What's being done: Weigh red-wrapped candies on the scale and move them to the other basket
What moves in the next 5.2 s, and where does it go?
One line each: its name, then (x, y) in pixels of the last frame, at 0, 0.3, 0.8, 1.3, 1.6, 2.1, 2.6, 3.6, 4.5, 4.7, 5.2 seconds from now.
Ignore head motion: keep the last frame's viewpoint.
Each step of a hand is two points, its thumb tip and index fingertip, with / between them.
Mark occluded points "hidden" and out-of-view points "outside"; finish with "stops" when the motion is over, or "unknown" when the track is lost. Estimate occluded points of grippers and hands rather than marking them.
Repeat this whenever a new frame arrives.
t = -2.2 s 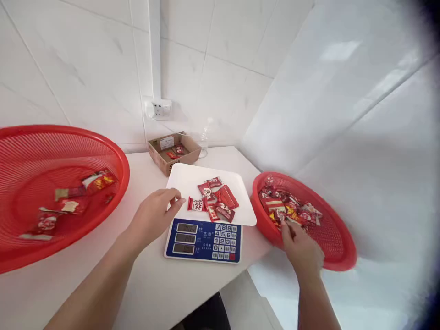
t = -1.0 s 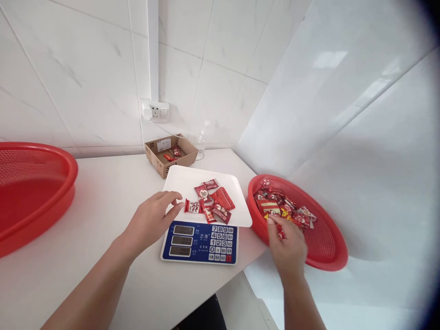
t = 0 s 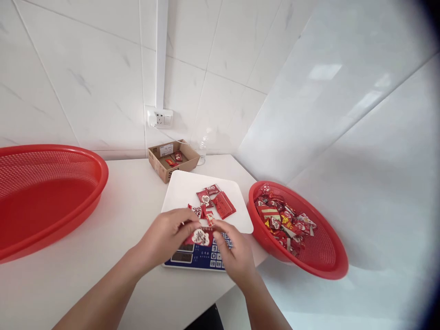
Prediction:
dark red candy packet with white label: (199, 237) (177, 211) (175, 212) (173, 212) (160, 206) (135, 201) (103, 204) (138, 221) (158, 214) (187, 232) (182, 261)
left hand: (197, 223)/(198, 230) (169, 195)/(169, 193) (167, 195)/(168, 194) (167, 194)/(168, 194) (156, 185)/(155, 183) (133, 179)/(137, 181) (112, 176)/(109, 177) (150, 189)/(154, 188) (164, 195)/(169, 194) (182, 200)/(185, 206) (194, 265)/(192, 267)
right hand: (216, 232)/(209, 224) (222, 210)/(221, 197) (208, 205)/(207, 194) (206, 196)/(204, 190) (237, 206)/(235, 196) (273, 245)/(277, 241) (273, 244)/(277, 244) (278, 246)/(277, 249) (275, 243)/(276, 234) (263, 248)/(261, 237) (186, 275)/(184, 287)

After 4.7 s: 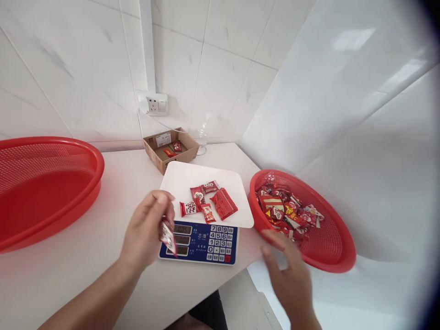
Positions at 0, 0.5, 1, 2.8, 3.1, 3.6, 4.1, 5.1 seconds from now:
dark red candy packet with white label: (168, 236) (172, 262) (188, 256) hidden hidden hidden hidden hidden
left hand: (167, 197)/(171, 203) (185, 262)/(185, 263) (194, 265)/(196, 258) unknown
right hand: (261, 245)/(260, 232) (177, 272)/(176, 282) (193, 258)/(194, 273) (263, 217)/(260, 210) stops

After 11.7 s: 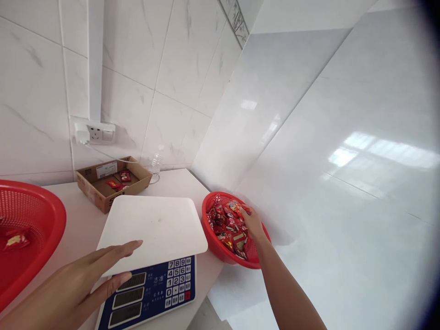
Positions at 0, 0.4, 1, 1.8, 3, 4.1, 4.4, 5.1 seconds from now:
large red printed snack packet: (237, 209) (180, 220) (135, 225) (136, 234) stops
small orange-red candy: hidden (196, 231) (177, 245) (155, 266) (125, 247) (115, 251) (120, 251) (131, 253)
dark red candy packet with white label: hidden (192, 242) (173, 256) hidden (148, 252) (195, 243) (192, 244) (174, 261)
left hand: (125, 270)/(133, 242) (136, 256)/(141, 224) (129, 235)/(137, 220) (165, 276)/(167, 238) (131, 248)/(140, 238) (120, 252)/(124, 242) (140, 263)/(160, 259) (158, 277)/(164, 241)
right hand: (240, 206)/(238, 203) (192, 218)/(191, 209) (178, 230)/(176, 224) (170, 247)/(170, 235) (162, 259)/(161, 236) (202, 251)/(199, 244) (201, 253)/(197, 245) (183, 278)/(177, 269)

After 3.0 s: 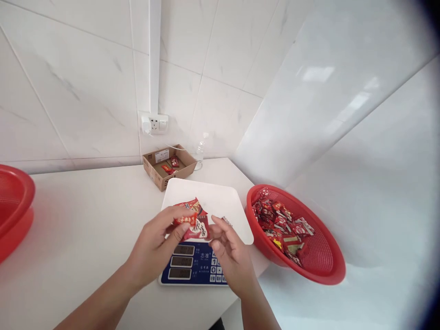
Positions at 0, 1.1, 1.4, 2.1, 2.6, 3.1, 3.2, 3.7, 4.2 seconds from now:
small orange-red candy: (184, 220) (177, 221) (181, 223) (190, 226) (196, 228) stops
dark red candy packet with white label: (199, 229) (243, 232) (240, 232) (224, 244) (218, 252) (247, 233) (246, 233) (222, 226) (210, 222)
left hand: (187, 222)/(193, 215) (179, 223)/(181, 215) (192, 236)/(208, 237) (210, 253)/(213, 223) (209, 256)/(217, 243) (171, 213)/(173, 202) (168, 212)/(170, 202) (175, 217)/(178, 208) (178, 220)/(181, 211)
right hand: (212, 238)/(210, 217) (253, 241)/(248, 234) (250, 243)/(245, 234) (232, 261)/(227, 251) (216, 264)/(220, 236) (248, 244)/(251, 229) (246, 244)/(249, 229) (220, 231)/(221, 219) (216, 236)/(212, 225)

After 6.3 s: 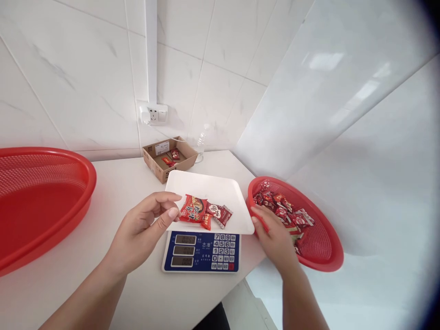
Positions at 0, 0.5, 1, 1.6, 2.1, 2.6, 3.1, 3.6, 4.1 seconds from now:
small red candy with white lettering: hidden hidden hidden hidden (279, 199) (227, 220) (219, 219) stops

